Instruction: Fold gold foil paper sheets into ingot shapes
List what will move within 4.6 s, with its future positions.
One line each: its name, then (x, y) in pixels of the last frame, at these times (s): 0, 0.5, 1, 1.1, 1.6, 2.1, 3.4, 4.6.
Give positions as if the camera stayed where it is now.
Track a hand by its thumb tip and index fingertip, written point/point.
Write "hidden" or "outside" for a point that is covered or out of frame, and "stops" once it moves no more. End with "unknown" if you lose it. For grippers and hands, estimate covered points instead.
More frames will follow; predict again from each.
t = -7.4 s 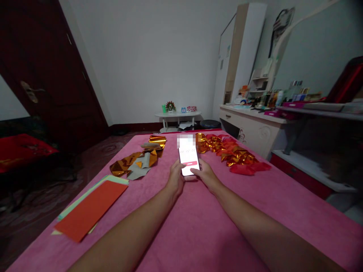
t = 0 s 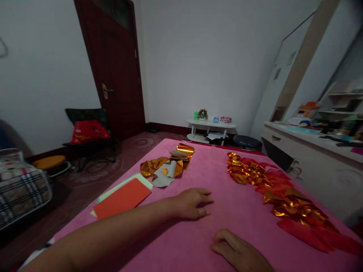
gold foil paper sheet: (174, 169) (174, 167) (179, 163) (188, 167) (218, 186) (216, 185) (222, 177) (214, 183)
left hand: (209, 213)/(215, 201) (160, 173)/(168, 166) (173, 167)/(174, 168) (182, 163)/(181, 164) (213, 170)/(209, 171) (211, 181)/(207, 173) (214, 184)/(215, 179) (207, 179)/(207, 182)

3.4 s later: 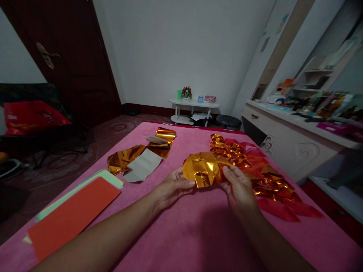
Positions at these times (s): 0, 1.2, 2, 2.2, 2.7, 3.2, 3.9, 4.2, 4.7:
gold foil paper sheet: (204, 170) (194, 180) (175, 215) (174, 210) (173, 217) (176, 205) (180, 205) (181, 205) (190, 186)
left hand: (194, 180)/(196, 171) (187, 172)/(188, 173) (178, 200)/(183, 189) (178, 197)/(182, 191) (173, 210)/(182, 195) (171, 198)/(182, 196) (177, 210)/(179, 195) (178, 204)/(175, 194) (190, 178)/(186, 178)
right hand: (223, 167)/(223, 164) (205, 190)/(203, 194) (189, 225)/(186, 232) (184, 213)/(184, 220) (197, 238)/(189, 241) (187, 203)/(187, 205) (189, 201)/(192, 184) (189, 199)/(195, 198) (200, 181)/(203, 175)

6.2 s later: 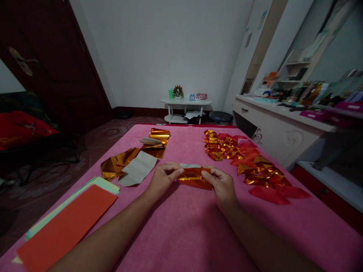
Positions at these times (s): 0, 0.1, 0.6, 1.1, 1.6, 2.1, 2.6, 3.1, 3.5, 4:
gold foil paper sheet: (194, 177) (193, 176) (192, 173) (195, 176) (196, 177) (195, 177) (194, 180) (193, 182) (192, 185) (193, 186)
left hand: (184, 170)/(185, 172) (183, 170)/(185, 172) (182, 168)/(183, 171) (184, 171)/(184, 174) (184, 171)/(183, 175) (184, 170)/(181, 174) (183, 169)/(179, 174) (182, 171)/(179, 165) (180, 179)/(185, 176) (188, 187)/(191, 184)
right hand: (203, 171)/(202, 171) (202, 172)/(200, 170) (200, 173)/(200, 160) (208, 169)/(207, 168) (208, 168)/(210, 170) (209, 169)/(211, 172) (208, 169)/(211, 173) (204, 172)/(210, 171) (206, 177)/(202, 175) (205, 177)/(201, 176)

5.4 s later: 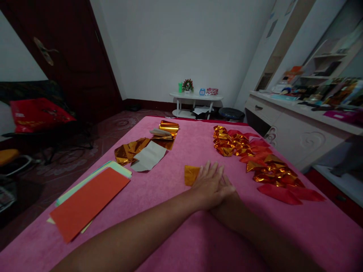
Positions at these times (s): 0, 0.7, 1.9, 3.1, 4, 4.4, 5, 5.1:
gold foil paper sheet: (199, 176) (200, 177) (198, 174) (197, 169) stops
left hand: (237, 191)/(224, 168) (195, 201)/(198, 176) (183, 169)/(187, 171) (188, 163)/(187, 166) (188, 161)/(188, 168) (189, 161)/(185, 169) (191, 165)/(187, 169) (191, 165)/(187, 171)
right hand: (196, 183)/(197, 164) (166, 196)/(179, 167) (199, 187)/(191, 175) (204, 168)/(200, 166) (207, 165)/(202, 162) (209, 164)/(205, 161) (210, 165)/(212, 157) (210, 166)/(211, 158)

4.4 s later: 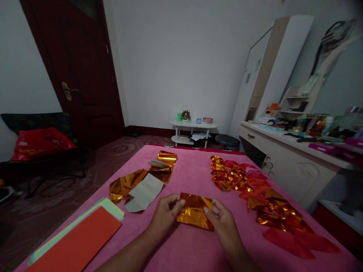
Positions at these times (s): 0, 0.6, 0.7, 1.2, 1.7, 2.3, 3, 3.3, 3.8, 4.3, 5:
gold foil paper sheet: (195, 211) (195, 210) (196, 210) (195, 212) (195, 211) (199, 203) (205, 207) (197, 200) (194, 201) (194, 204) (188, 205)
left hand: (186, 201)/(182, 209) (188, 205)/(184, 210) (188, 206)/(184, 212) (187, 207)/(181, 213) (187, 209)/(183, 213) (188, 204)/(188, 203) (199, 219)/(199, 234) (191, 211)/(189, 224) (190, 211)/(187, 224) (189, 209)/(185, 193) (180, 215)/(188, 209)
right hand: (206, 205)/(202, 200) (207, 205)/(209, 194) (207, 206)/(208, 196) (206, 207)/(208, 198) (206, 207)/(209, 195) (200, 209)/(200, 219) (198, 215)/(202, 243) (211, 207)/(212, 227) (208, 205)/(211, 198) (207, 210)/(209, 209) (202, 221)/(200, 220)

